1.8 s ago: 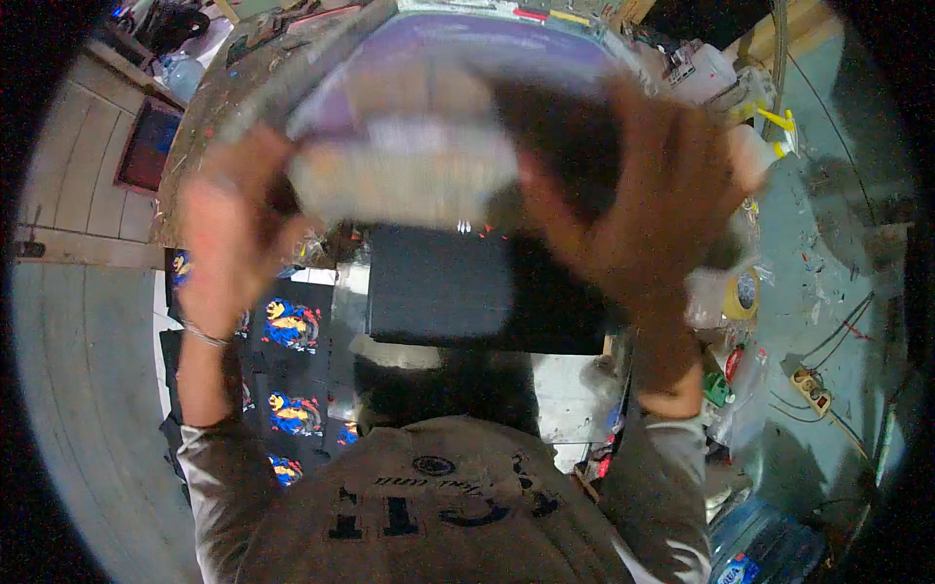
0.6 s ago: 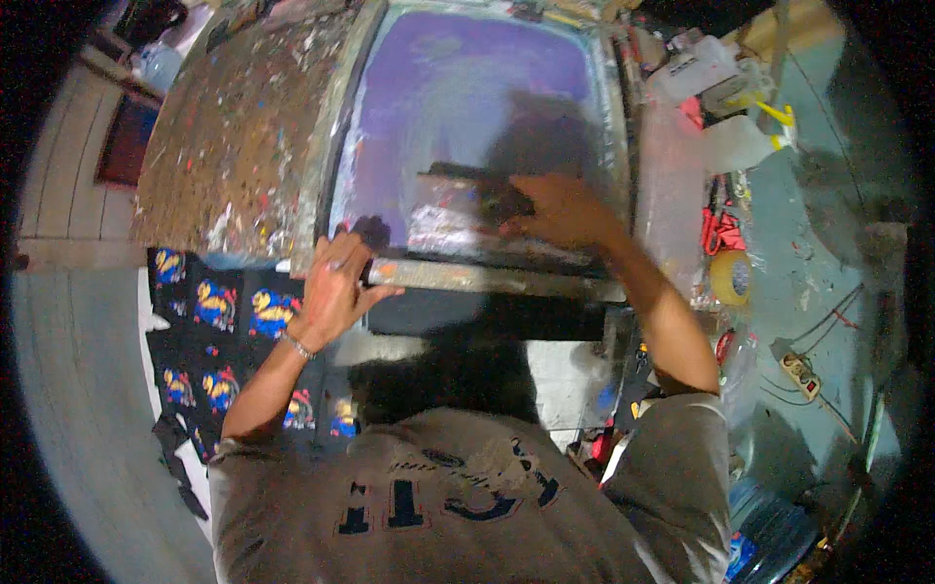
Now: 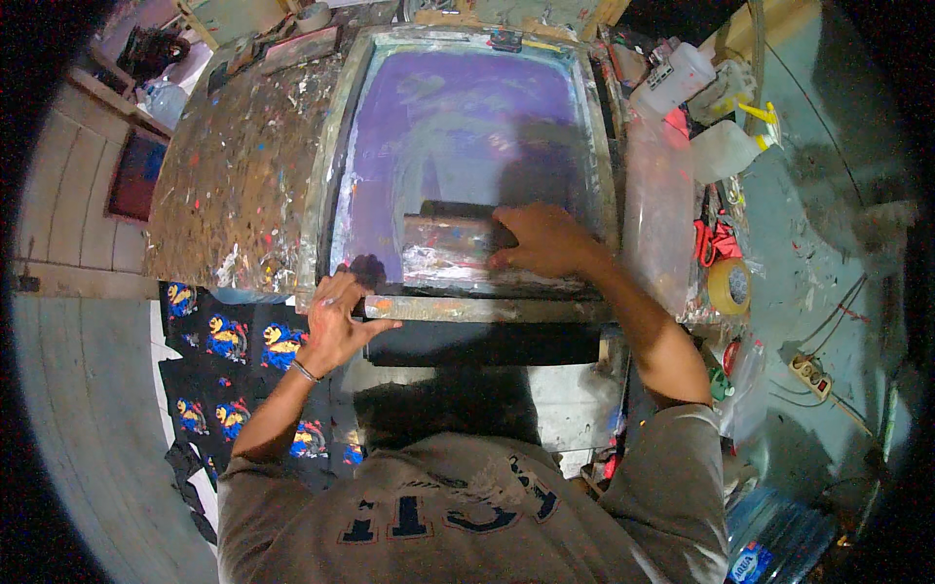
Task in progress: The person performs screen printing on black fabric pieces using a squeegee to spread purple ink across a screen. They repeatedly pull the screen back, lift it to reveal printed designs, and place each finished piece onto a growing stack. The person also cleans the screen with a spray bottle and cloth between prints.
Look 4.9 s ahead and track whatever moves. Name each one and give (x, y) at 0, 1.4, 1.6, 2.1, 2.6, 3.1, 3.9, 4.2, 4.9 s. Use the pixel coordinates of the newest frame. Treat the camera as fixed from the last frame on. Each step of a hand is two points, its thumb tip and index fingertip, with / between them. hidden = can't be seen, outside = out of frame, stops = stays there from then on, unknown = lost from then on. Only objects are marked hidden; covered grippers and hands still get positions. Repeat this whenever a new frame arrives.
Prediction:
purple printing screen in frame: (467, 172) (470, 178) (465, 174) (463, 176) (473, 177) (453, 160) stops
wooden squeegee: (494, 241) (485, 161) (495, 129) (488, 148) (504, 116) (503, 130) (495, 159) (499, 152) (498, 148)
right hand: (493, 270)/(503, 226) (487, 185)/(503, 158) (505, 146)/(515, 120) (504, 155)/(496, 134) (511, 130)/(512, 111) (510, 141)/(504, 123) (507, 164)/(494, 141) (504, 161)/(492, 138) (498, 162)/(494, 137)

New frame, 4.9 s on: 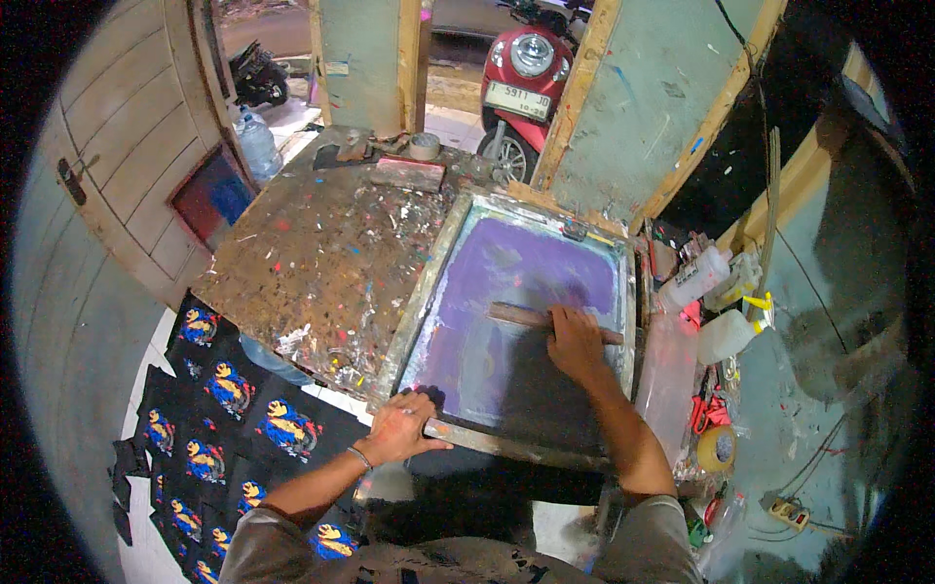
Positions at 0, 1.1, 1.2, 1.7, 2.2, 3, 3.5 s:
wooden squeegee: (552, 323) (539, 379) (532, 413) (538, 398) (545, 396) (561, 313) (538, 401)
right hand: (549, 334)/(551, 313) (511, 393)/(543, 367) (503, 421)/(536, 398) (519, 409)/(543, 388) (525, 409)/(549, 383) (559, 320)/(562, 299) (541, 410)/(540, 388)

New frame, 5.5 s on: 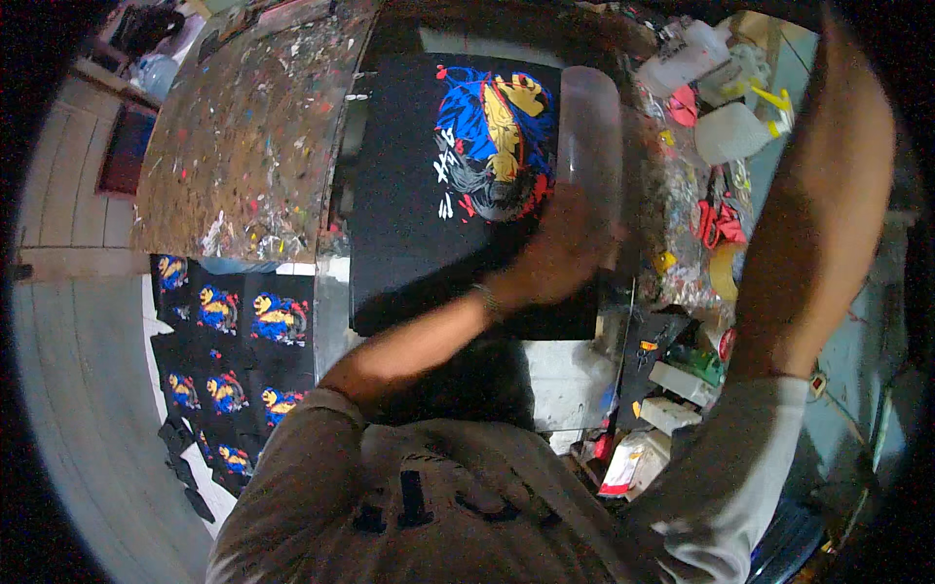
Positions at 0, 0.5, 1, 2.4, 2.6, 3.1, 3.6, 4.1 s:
black fabric with colorful print: (470, 190) (475, 193) (493, 179) (305, 222) (297, 325) (351, 479) (350, 524) (368, 539)
translucent plastic sheet: (587, 161) (538, 170) stops
left hand: (620, 244)/(589, 197) (466, 54)/(465, 34) (454, 37)/(452, 26) (275, 338)/(286, 338) (253, 451)/(252, 440) (327, 522)/(333, 522) (342, 575)/(341, 577) (426, 561)/(436, 564)

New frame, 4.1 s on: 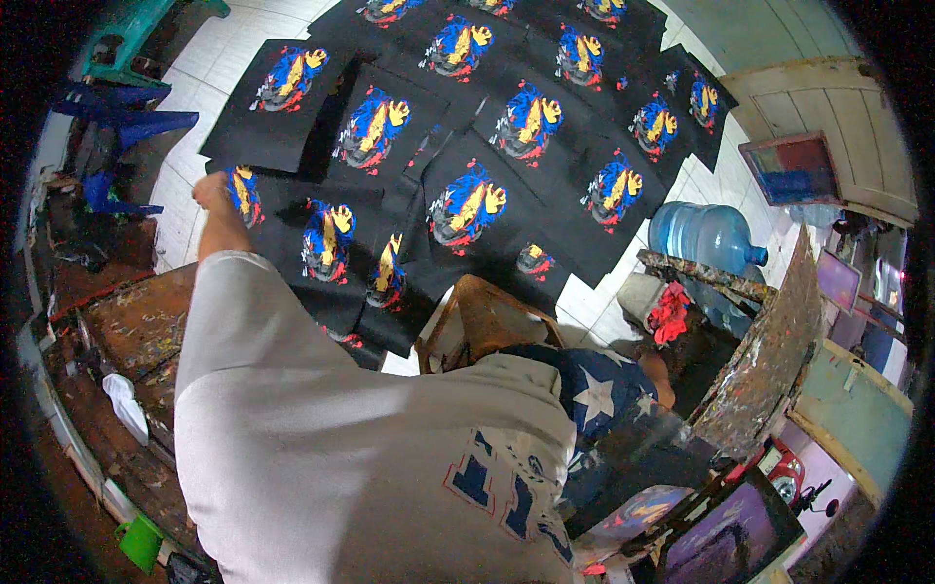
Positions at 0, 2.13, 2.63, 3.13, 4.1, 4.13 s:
purple printing screen in frame: hidden hidden hidden (724, 547) (682, 500) (682, 501)
black fabric with colorful print: (628, 499) (631, 460) (591, 459) stops
translucent plastic sheet: (631, 518) (631, 518) (642, 510) (634, 528) (617, 560) (617, 560)
left hand: (221, 181)/(210, 192) (661, 428)/(690, 442) (659, 479)/(671, 473) (750, 504)/(771, 519) (655, 433)/(674, 436) (655, 433)/(674, 435)

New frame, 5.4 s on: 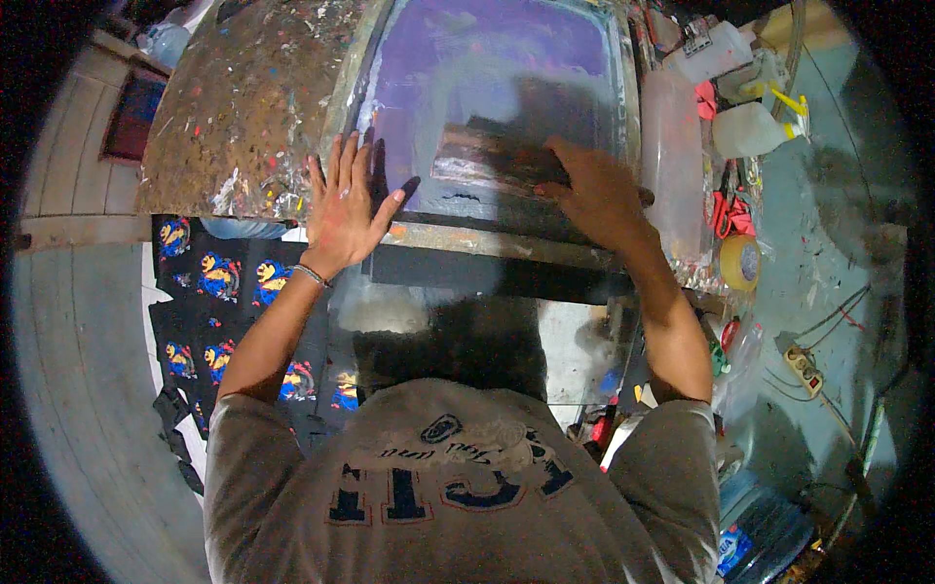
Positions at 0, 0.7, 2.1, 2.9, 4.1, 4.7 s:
wooden squeegee: (533, 165) (535, 173) (543, 59) (536, 71) (525, 182) (525, 71)
right hand: (536, 191)/(544, 152) (538, 198)/(544, 157) (546, 75)/(545, 48) (541, 88)/(536, 62) (488, 191)/(529, 158) (499, 89)/(536, 64)

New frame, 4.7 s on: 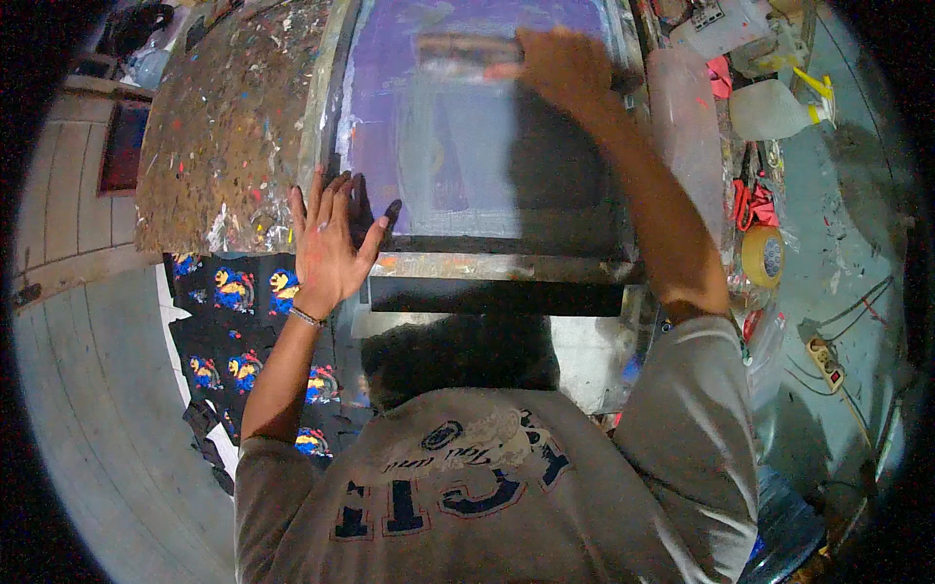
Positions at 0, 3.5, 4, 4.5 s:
purple printing screen in frame: (485, 114) hidden hidden outside
black fabric with colorful print: (494, 296) (293, 188) (241, 276) (308, 439)
left hand: (381, 219)/(347, 177) (298, 318)/(304, 310) (298, 329)/(296, 320) (321, 455)/(321, 449)

